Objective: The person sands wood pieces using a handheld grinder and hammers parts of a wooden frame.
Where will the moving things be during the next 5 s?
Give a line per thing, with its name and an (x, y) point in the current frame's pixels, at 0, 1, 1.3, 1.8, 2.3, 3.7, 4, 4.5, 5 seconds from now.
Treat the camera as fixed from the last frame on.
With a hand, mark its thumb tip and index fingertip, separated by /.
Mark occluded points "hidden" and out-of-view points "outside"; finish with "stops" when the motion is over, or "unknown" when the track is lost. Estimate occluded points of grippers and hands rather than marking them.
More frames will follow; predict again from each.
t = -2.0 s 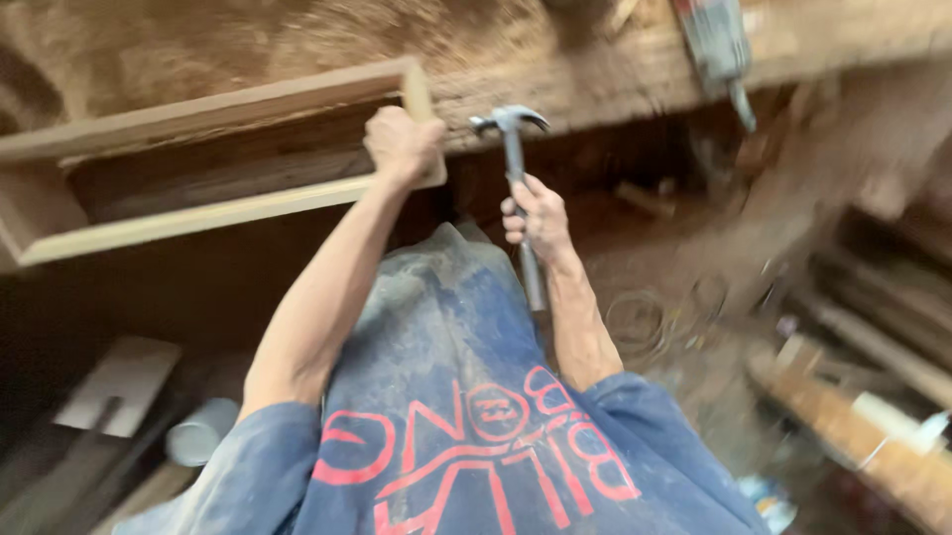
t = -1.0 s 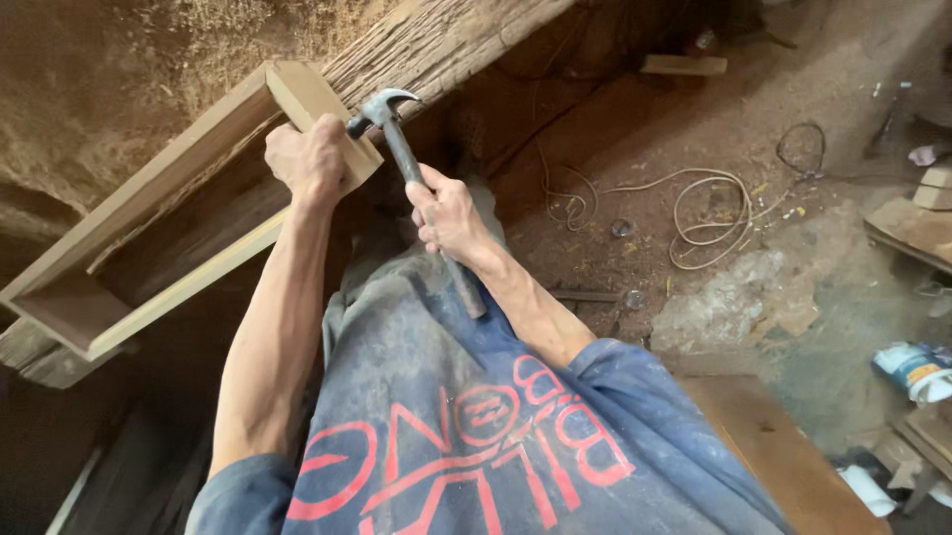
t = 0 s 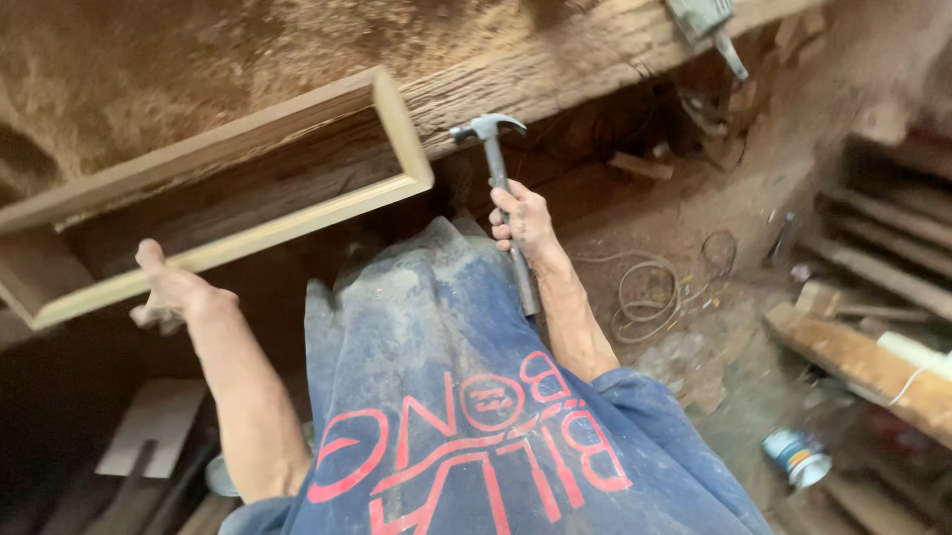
rectangular wooden frame: (216, 196) (181, 232) (158, 255) (151, 272) (131, 263) (102, 245) (101, 234) (83, 241) (84, 247)
claw hammer: (500, 178) (499, 187) (438, 224) (333, 198) (327, 198) (289, 201) (294, 208) (297, 168) (463, 187)
right hand: (497, 191)/(491, 185) (493, 213)/(492, 199) (455, 249)/(440, 217) (356, 215)/(327, 182) (349, 217)/(319, 197) (337, 221)/(305, 202) (336, 223)/(306, 203) (340, 192)/(313, 167) (472, 204)/(463, 175)

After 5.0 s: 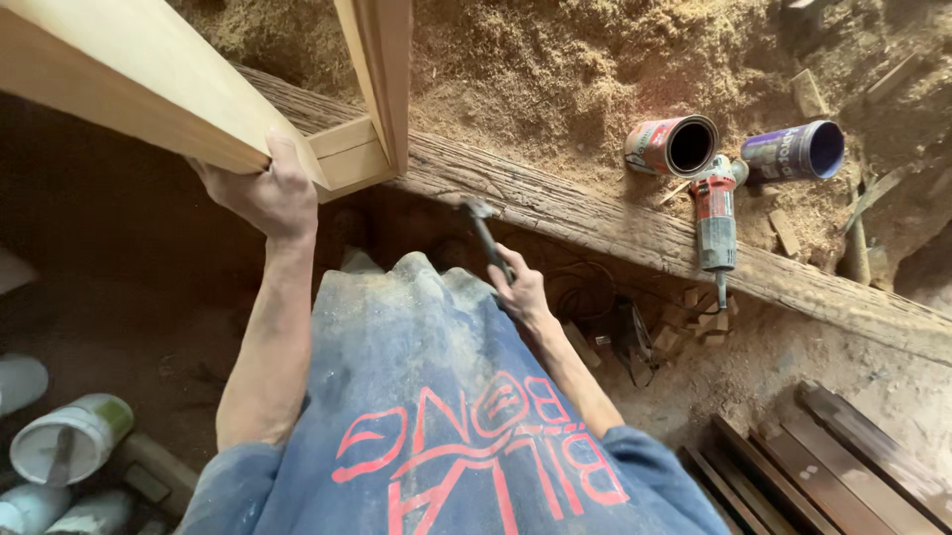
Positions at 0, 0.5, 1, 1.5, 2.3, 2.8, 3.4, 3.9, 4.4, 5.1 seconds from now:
rectangular wooden frame: (253, 82) (269, 89) (297, 90) (383, 119) (479, 124) (333, 78) (139, 40) (279, 71) (258, 67) outside
claw hammer: (492, 253) (523, 263) (515, 253) (502, 254) (503, 238) (496, 240) (513, 262) (511, 239) (508, 226) (517, 161)
left hand: (267, 134)/(211, 103) (238, 106)/(200, 77) (272, 158)/(213, 135) (432, 228)/(410, 215) (465, 203)/(449, 196) (477, 210)/(457, 205) (364, 197)/(335, 169) (364, 192)/(324, 177) (354, 198)/(324, 181) (231, 178)/(237, 189)
right hand: (490, 269)/(498, 245) (514, 282)/(532, 264) (502, 266)/(519, 252) (487, 269)/(503, 256) (496, 247)/(507, 235) (491, 245)/(499, 229) (509, 267)/(513, 257) (509, 249)/(523, 235) (496, 237)/(515, 221) (442, 199)/(455, 184)

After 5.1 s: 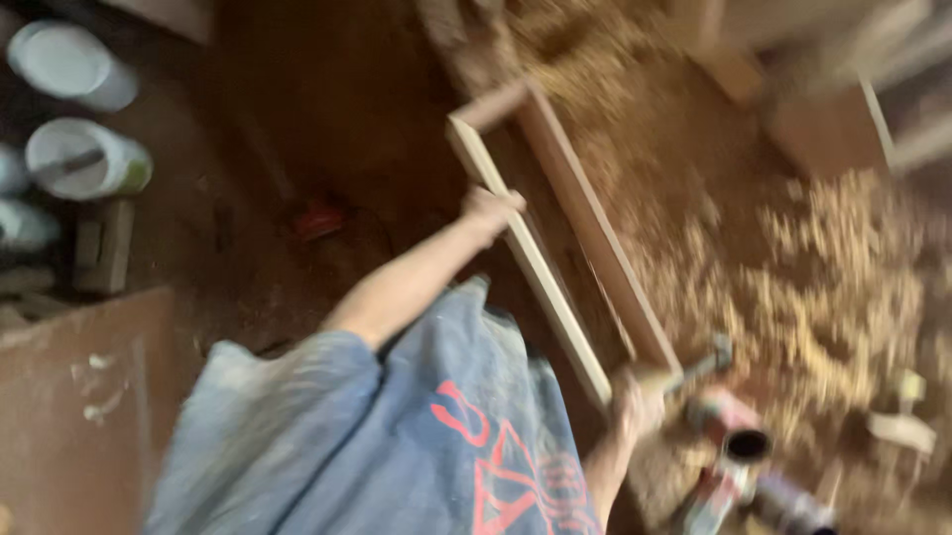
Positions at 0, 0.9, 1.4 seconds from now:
rectangular wooden frame: (568, 245) (352, 308) (352, 308)
left hand: (521, 200)/(507, 202) (441, 215)/(451, 218) (368, 295)/(385, 288)
right hand: (602, 337)/(619, 337) (601, 308)/(605, 314) (477, 263)/(479, 261)

